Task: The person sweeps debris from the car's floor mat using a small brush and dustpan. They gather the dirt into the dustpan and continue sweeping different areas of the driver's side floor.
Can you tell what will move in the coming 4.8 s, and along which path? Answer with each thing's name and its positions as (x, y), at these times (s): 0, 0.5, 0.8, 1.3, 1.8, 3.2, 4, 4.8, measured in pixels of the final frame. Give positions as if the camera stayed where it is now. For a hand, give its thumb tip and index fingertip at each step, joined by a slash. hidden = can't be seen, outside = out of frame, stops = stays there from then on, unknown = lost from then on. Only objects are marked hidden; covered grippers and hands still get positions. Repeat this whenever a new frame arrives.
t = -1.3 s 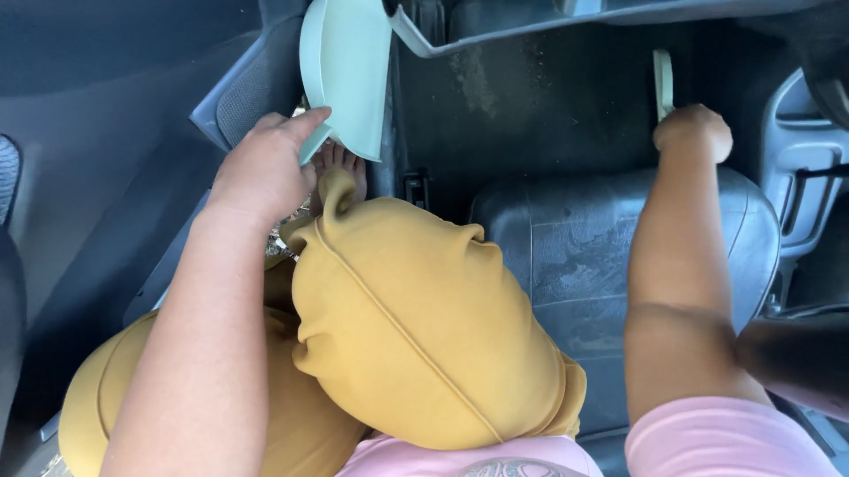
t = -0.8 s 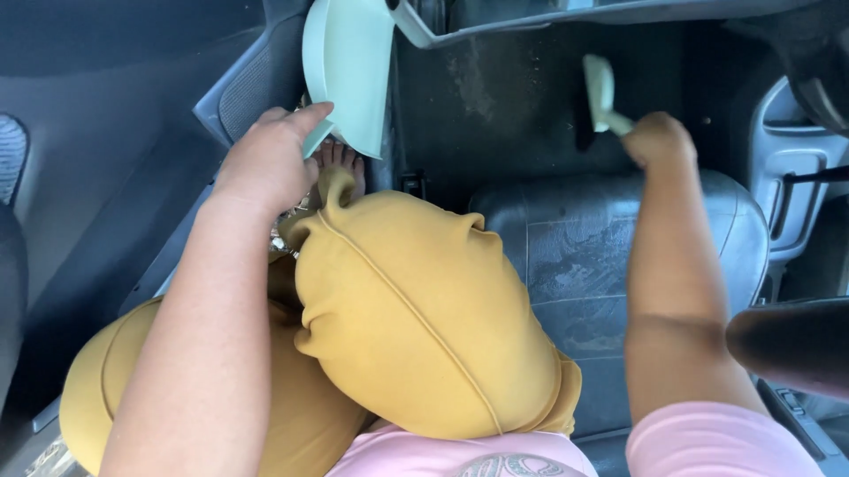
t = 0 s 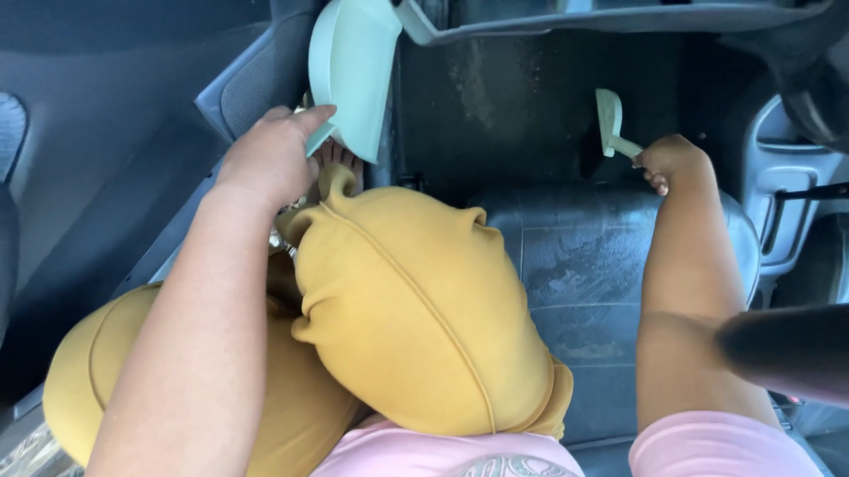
small mint green hand brush: (610, 129) (615, 111) (648, 103) (646, 100) (634, 113) (588, 104) (621, 88) (593, 88)
left hand: (305, 163)/(329, 104) (300, 166)/(324, 109) (296, 167)/(322, 113) (296, 168)/(319, 114) (298, 162)/(321, 111) (299, 168)/(324, 121) (302, 167)/(327, 118) (309, 160)/(336, 122)
right hand: (643, 162)/(647, 173) (641, 153)/(643, 165) (660, 152)/(665, 152) (652, 152)/(656, 157) (638, 154)/(645, 152) (568, 147)/(566, 148) (617, 146)/(619, 148) (592, 144)/(600, 134)

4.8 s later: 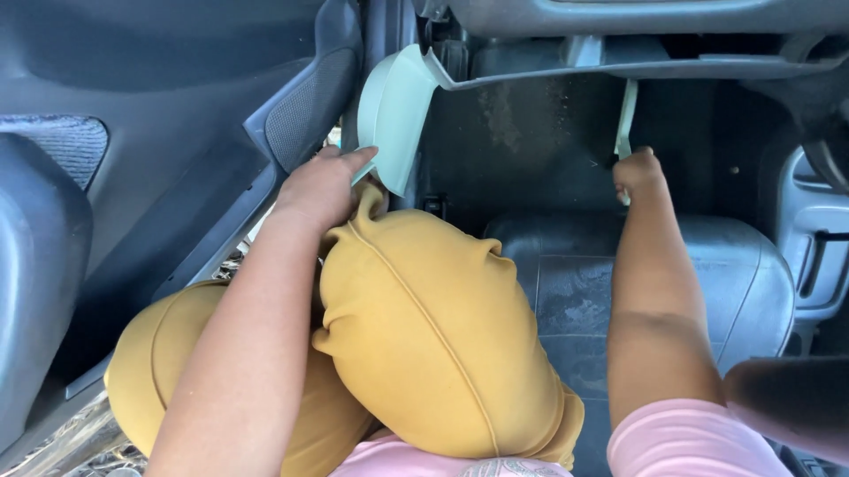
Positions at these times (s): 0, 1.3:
small mint green hand brush: (626, 123) (642, 97)
right hand: (623, 177)/(632, 168) (658, 156)/(658, 142)

